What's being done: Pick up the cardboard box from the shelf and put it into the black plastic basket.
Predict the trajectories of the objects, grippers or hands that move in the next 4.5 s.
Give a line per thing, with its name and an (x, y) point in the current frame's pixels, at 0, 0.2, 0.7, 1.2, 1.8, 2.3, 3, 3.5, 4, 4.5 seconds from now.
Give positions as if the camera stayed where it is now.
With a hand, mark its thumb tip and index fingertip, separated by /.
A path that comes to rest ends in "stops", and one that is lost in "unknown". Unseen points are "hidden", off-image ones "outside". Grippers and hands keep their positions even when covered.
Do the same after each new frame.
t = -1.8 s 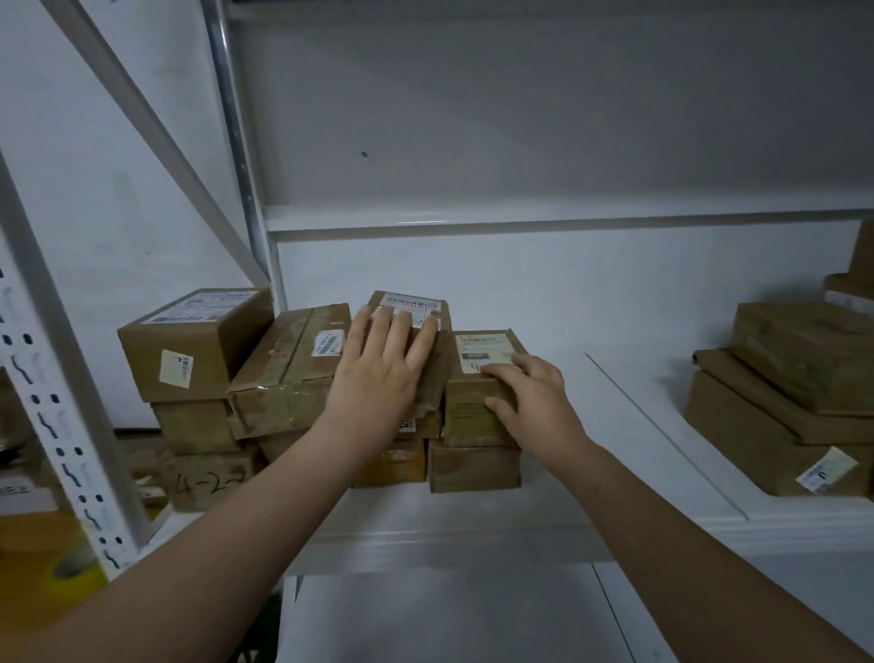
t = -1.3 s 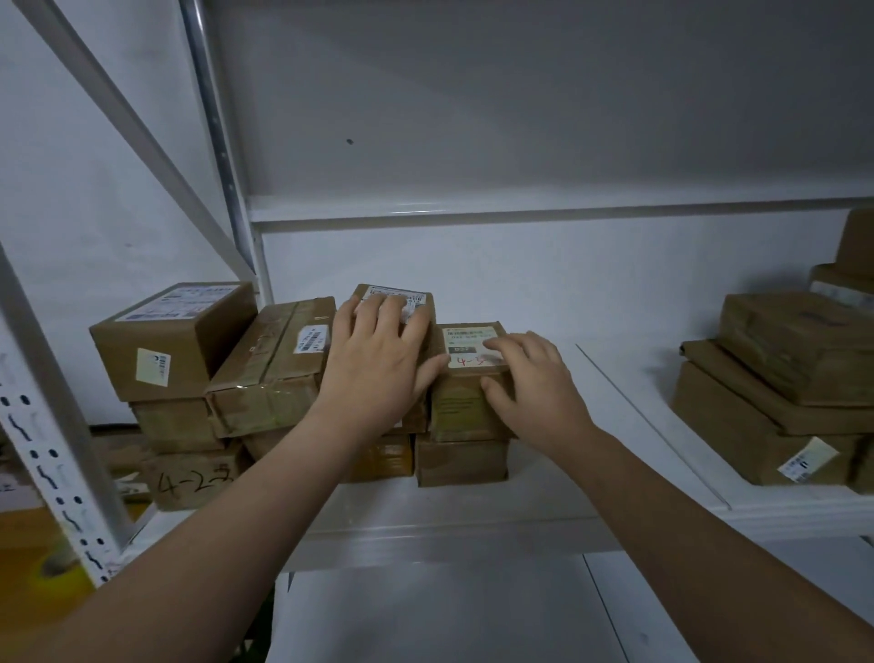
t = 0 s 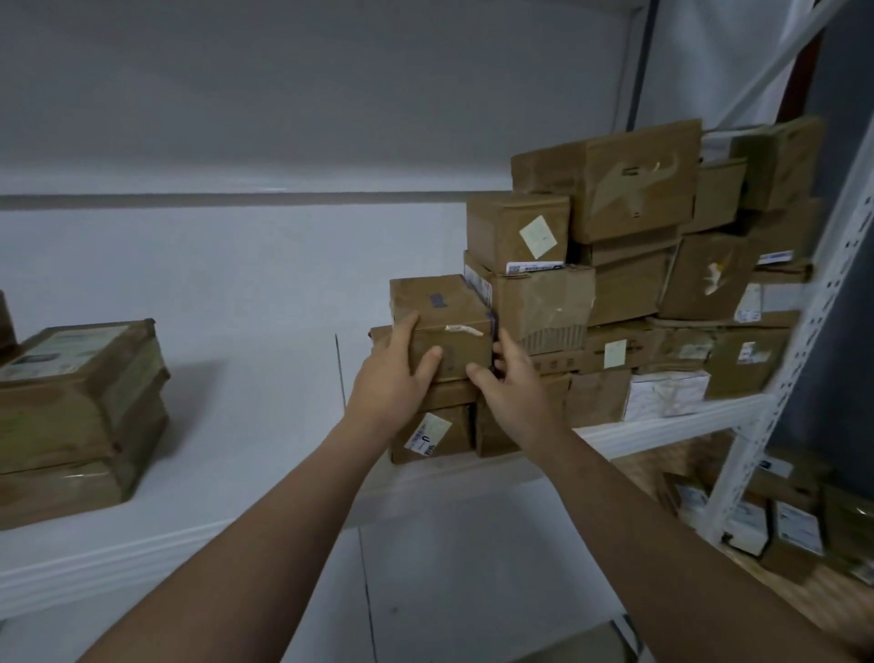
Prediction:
cardboard box marked 4-2-65 in red: (441, 325) (431, 321) (401, 300) (368, 337) (366, 333) (255, 324) (32, 296) (17, 325) stops
left hand: (437, 343)/(416, 307) (432, 339)/(403, 307) (367, 342)/(370, 324) (412, 369)/(354, 335) (362, 377)/(319, 332) (213, 402)/(170, 329) outside outside outside (293, 385)/(296, 357)
right hand: (467, 361)/(477, 327) (470, 351)/(471, 315) (419, 358)/(445, 304) (399, 438)/(402, 380) (408, 393)/(432, 322) (301, 379)/(333, 305) (25, 334)/(84, 250) (23, 341)/(62, 278) (55, 322)/(83, 265) (364, 369)/(359, 346)

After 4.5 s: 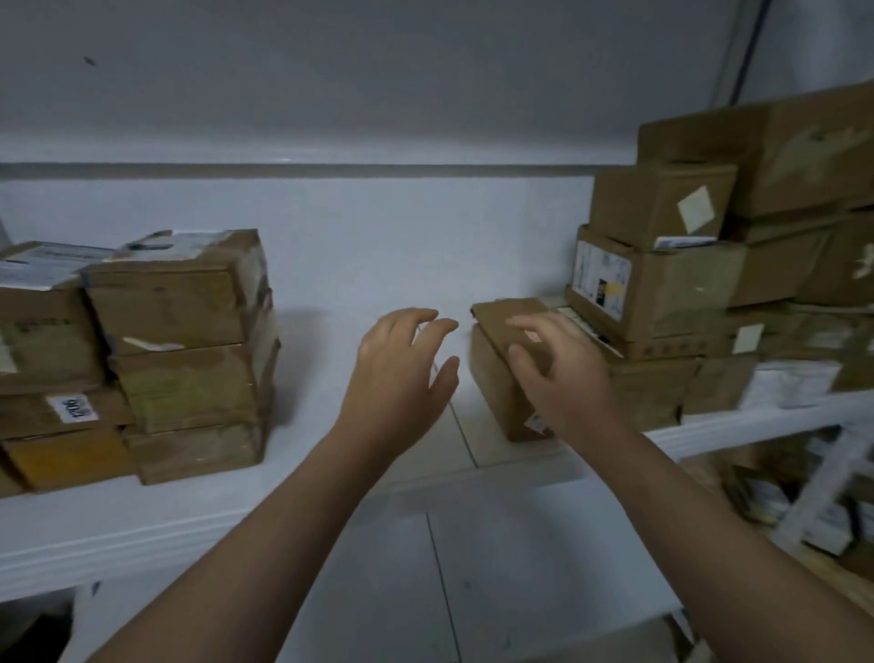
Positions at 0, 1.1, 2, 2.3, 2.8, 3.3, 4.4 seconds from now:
flat cardboard box: (519, 328) (479, 340) (374, 436) (346, 456) (348, 447) (348, 432) (323, 418)
cardboard box with blue-and-white label: (512, 394) (512, 394) (512, 394) (512, 394) (512, 394) (512, 394) (524, 369)
left hand: (451, 357)/(444, 329) (424, 405)/(436, 379) (305, 513)/(276, 426) (220, 444)/(224, 430) (265, 523)/(266, 462) (366, 484)/(382, 444) (520, 411)/(505, 359)
right hand: (517, 343)/(508, 320) (531, 340)/(580, 292) (470, 414)/(473, 405) (447, 399)/(438, 402) (437, 403)/(415, 390) (419, 466)/(410, 441) (553, 404)/(544, 389)

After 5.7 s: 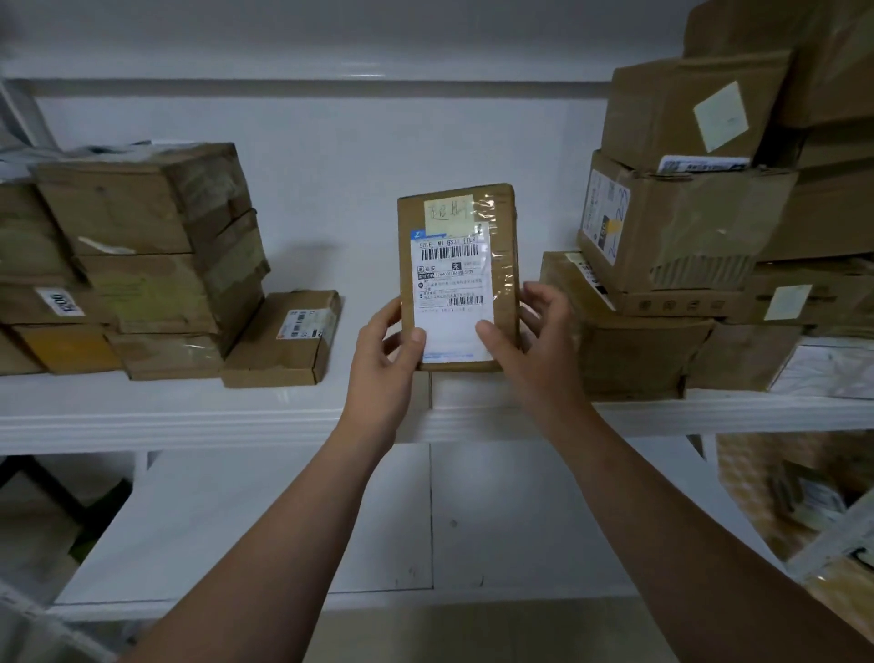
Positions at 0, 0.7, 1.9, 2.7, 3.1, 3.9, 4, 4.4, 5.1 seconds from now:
cardboard box with blue-and-white label: (459, 278) (440, 313) outside hidden hidden hidden hidden hidden hidden
left hand: (425, 323)/(410, 292) (400, 339)/(389, 304) outside unknown
right hand: (479, 327)/(516, 286) (461, 336)/(489, 289) outside unknown

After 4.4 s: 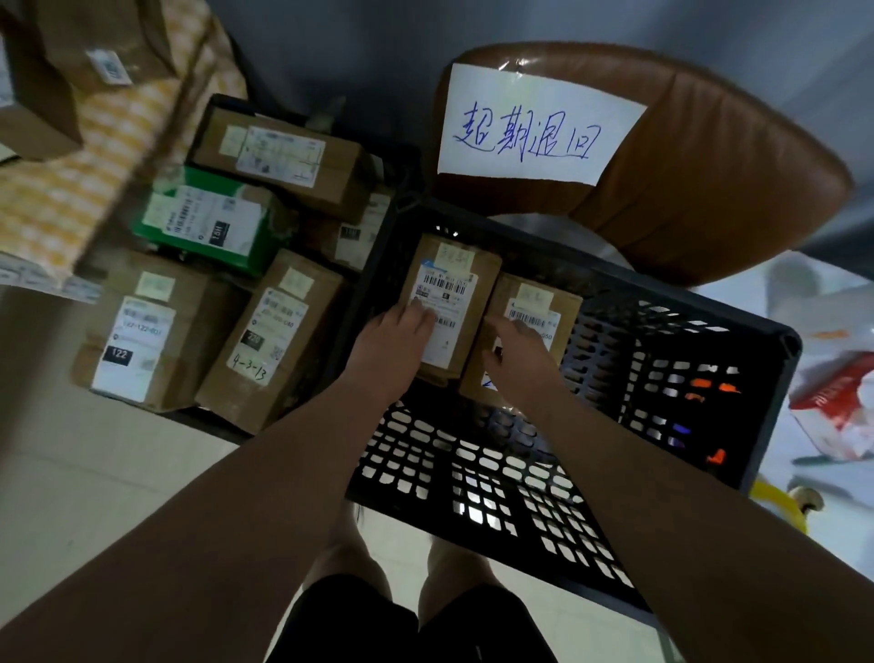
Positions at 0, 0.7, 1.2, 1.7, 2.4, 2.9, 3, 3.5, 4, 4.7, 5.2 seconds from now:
left hand: (411, 354)/(429, 300) outside unknown
right hand: (488, 346)/(487, 312) (95, 391)/(110, 348) outside unknown

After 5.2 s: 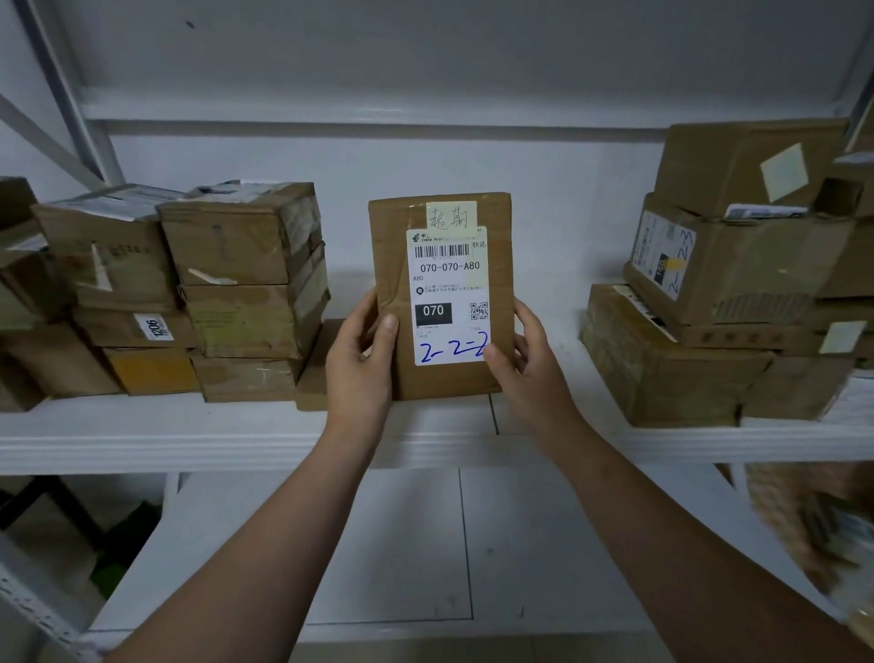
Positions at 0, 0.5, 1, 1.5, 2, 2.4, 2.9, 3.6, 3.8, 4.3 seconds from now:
large cardboard box marked 070 and 2-2-2: (442, 295) (530, 355) outside hidden hidden hidden hidden hidden hidden hidden
left hand: (390, 317)/(378, 289) (488, 375)/(461, 352) outside unknown
right hand: (486, 348)/(504, 300) (558, 394)/(589, 368) outside unknown

